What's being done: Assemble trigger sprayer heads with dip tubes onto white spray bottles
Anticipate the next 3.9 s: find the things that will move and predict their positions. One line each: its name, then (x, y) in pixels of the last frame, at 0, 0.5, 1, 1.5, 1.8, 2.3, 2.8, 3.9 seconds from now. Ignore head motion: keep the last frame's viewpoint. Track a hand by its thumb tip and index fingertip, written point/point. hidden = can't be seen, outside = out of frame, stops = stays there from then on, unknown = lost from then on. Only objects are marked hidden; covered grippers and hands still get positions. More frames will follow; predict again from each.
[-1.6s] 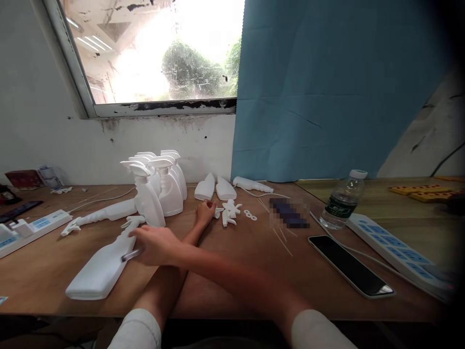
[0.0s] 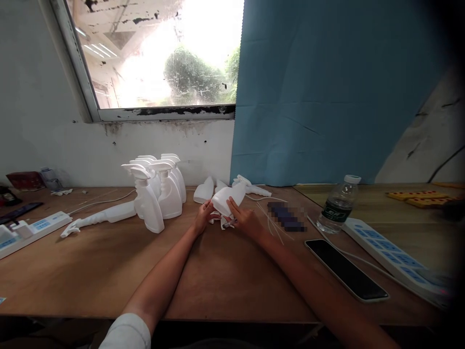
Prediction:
white spray bottle body: (227, 198) (222, 198) (232, 204) (224, 201) (222, 205) (224, 206) (209, 192) (199, 192)
white trigger sprayer head: (242, 181) (256, 171) (276, 196) (269, 194) (264, 198) (265, 198) (298, 194) (280, 199)
pen-like pick tool: (251, 221) (264, 202) hidden hidden hidden hidden hidden hidden
thin translucent dip tube: hidden hidden hidden hidden hidden hidden (257, 179) (252, 193)
left hand: (212, 203)/(218, 202) (216, 211)/(213, 197) (223, 216)/(221, 202) (206, 197)/(207, 197) (203, 197)/(206, 202) (205, 199)/(208, 206) (193, 197)/(197, 200) (201, 204)/(194, 199)
right hand: (227, 216)/(226, 203) (256, 198)/(253, 201) (265, 191)/(271, 201) (259, 200)/(263, 195) (254, 204)/(257, 193) (256, 204)/(259, 190) (291, 192)/(294, 192) (272, 196)/(273, 198)

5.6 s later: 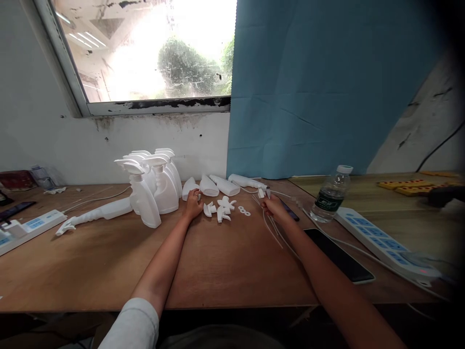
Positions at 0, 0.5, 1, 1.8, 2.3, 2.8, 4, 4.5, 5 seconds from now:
white trigger sprayer head: (262, 193) (252, 186) (223, 204) (217, 207) (219, 209) (217, 211) stops
pen-like pick tool: hidden hidden (242, 217) (243, 207) (239, 217) (243, 210) (241, 213) (240, 214) (237, 222)
thin translucent dip tube: (280, 233) (268, 214) hidden hidden hidden hidden hidden hidden hidden
small white ring gasket: hidden hidden hidden hidden hidden hidden (214, 207) (213, 206) (225, 218)
left hand: (200, 201)/(203, 194) (217, 207)/(222, 205) (223, 206)/(223, 202) (215, 195)/(216, 208) (219, 197)/(219, 208) (220, 200)/(219, 210) (216, 198)/(214, 210) (216, 197)/(216, 212) (218, 197)/(218, 208)
right hand: (257, 193)/(261, 196) (256, 192)/(256, 187) (232, 211)/(226, 201) (232, 202)/(230, 204) (229, 214)/(226, 214) (231, 210)/(231, 213) (227, 211)/(225, 212) (226, 212)/(218, 208) (225, 217)/(216, 208)

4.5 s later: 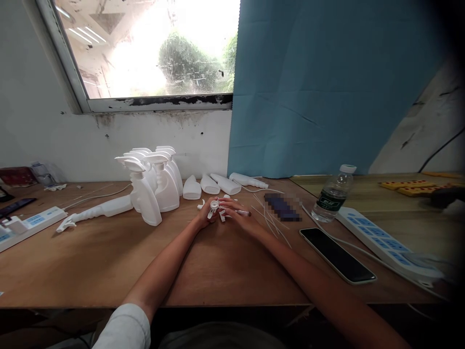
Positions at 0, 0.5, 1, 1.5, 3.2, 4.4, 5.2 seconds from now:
white spray bottle body: (114, 207) (114, 207) (114, 207) (114, 207) (111, 204) (51, 162) (208, 199)
white trigger sprayer head: (214, 206) (216, 207) (210, 201) (214, 214) (209, 216) stops
white trigger sprayer head: (68, 224) (68, 224) (68, 224) (68, 224) (68, 217) hidden (248, 211)
pen-like pick tool: (241, 212) (239, 221) (261, 197) (249, 202) (250, 200) (264, 197) (256, 200)
small white ring gasket: (214, 205) (226, 216) (238, 229) (242, 221) hidden (246, 215) (246, 215)
left hand: (217, 195)/(217, 210) (219, 195)/(219, 207) (216, 197)/(212, 203) (222, 211)/(217, 212) (107, 205)/(90, 209) (134, 172)/(106, 156) (199, 207)/(206, 201)
right hand: (227, 210)/(219, 206) (226, 215)/(217, 206) (249, 193)/(246, 201) (239, 208)/(241, 218) (241, 204)/(242, 215) (254, 191)/(251, 193) (239, 202)/(239, 201)

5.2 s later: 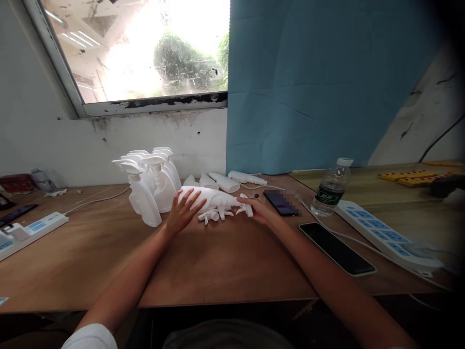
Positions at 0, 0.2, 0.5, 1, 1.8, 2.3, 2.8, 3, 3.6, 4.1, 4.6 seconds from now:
white spray bottle body: (205, 199) (203, 197) (203, 198) (201, 185) (200, 178) (193, 180) stops
white trigger sprayer head: (245, 208) (247, 201) (252, 194) (283, 181) (263, 194) (232, 198) (218, 210) (220, 209) (215, 210) (216, 212) (216, 214)
pen-like pick tool: (254, 197) (257, 195) (260, 194) (265, 192) (273, 190) (252, 197) (238, 209) (238, 208) (266, 197) (278, 187) (246, 209)
thin translucent dip tube: hidden hidden hidden (252, 171) (250, 165) (269, 176) (262, 189) (264, 187) (271, 181) (278, 225) hidden
left hand: (197, 207)/(204, 200) (201, 210)/(199, 199) (197, 191)/(188, 186) (184, 181)/(189, 184) (199, 183)/(195, 179) (223, 199)/(217, 195) (225, 207)/(218, 207) (225, 204)/(217, 205) (222, 204)/(217, 205) (221, 207)/(220, 209) (219, 205)/(218, 209)
right hand: (237, 200)/(237, 199) (241, 196)/(247, 192) (245, 197)/(252, 189) (277, 183)/(287, 182) (263, 186)/(273, 185) (242, 198)/(244, 195) (228, 208)/(231, 210) (228, 204)/(232, 208) (263, 193)/(260, 192) (268, 183)/(262, 183) (229, 210)/(230, 211)

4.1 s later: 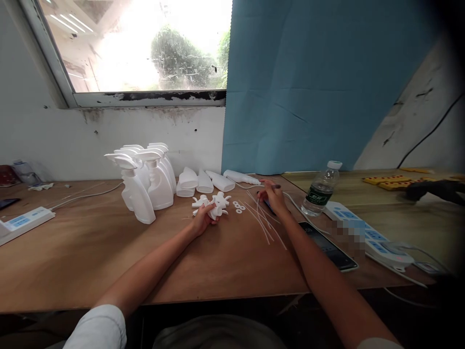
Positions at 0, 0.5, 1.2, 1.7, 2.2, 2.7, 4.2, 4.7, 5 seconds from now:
white trigger sprayer head: (211, 209) (211, 212) (210, 216) (211, 215) (212, 215) (212, 216) (205, 199) (201, 205) (207, 208)
pen-like pick tool: (272, 187) (241, 207) (242, 206) (240, 207) (239, 216) (242, 206) (255, 194) stops
left hand: (216, 205)/(215, 207) (214, 203)/(213, 207) (216, 208)/(214, 212) (215, 207)/(215, 211) (217, 207)/(216, 211) (217, 210)/(217, 213) (203, 195)/(206, 197) (206, 208)/(206, 202) (208, 213)/(210, 202)
right hand: (263, 183)/(257, 182) (224, 208)/(225, 209) (227, 208)/(228, 212) (224, 210)/(224, 214) (225, 214)/(227, 219) (225, 210)/(226, 213) (247, 192)/(247, 205) (254, 193)/(254, 204) (253, 194)/(253, 203)

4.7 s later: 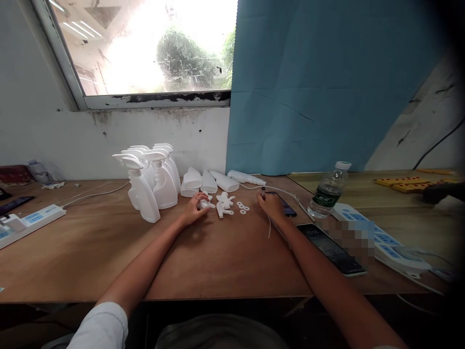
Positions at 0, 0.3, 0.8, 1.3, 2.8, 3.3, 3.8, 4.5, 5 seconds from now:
white spray bottle body: (144, 200) (144, 200) (144, 197) (157, 190) (196, 204) (209, 186) (218, 177) (214, 176) (214, 176)
white trigger sprayer head: (205, 205) (211, 208) (212, 215) (212, 215) (212, 215) (212, 215) (212, 215) hidden hidden
white trigger sprayer head: (129, 161) (129, 161) (129, 161) (148, 158) (250, 197) (289, 187) (274, 189) (216, 206) (213, 212)
pen-like pick tool: (263, 194) (262, 194) (260, 193) (279, 189) (263, 200) hidden hidden (232, 218) (232, 222)
thin translucent dip tube: hidden hidden hidden hidden hidden (262, 163) (244, 170) hidden hidden
left hand: (210, 208)/(210, 202) (213, 213)/(214, 202) (155, 189)/(126, 182) (172, 197)/(158, 186) (180, 192)/(180, 197) (201, 185)/(201, 187) (213, 175)/(211, 176) (224, 208)/(221, 198) (220, 213)/(217, 208)
right hand: (259, 194)/(259, 205) (258, 194)/(258, 204) (257, 194)/(257, 203) (267, 181)/(257, 188) (243, 201)/(245, 193) (279, 183)/(286, 186) (265, 186)/(270, 186) (226, 215)/(220, 203) (223, 217)/(222, 214)

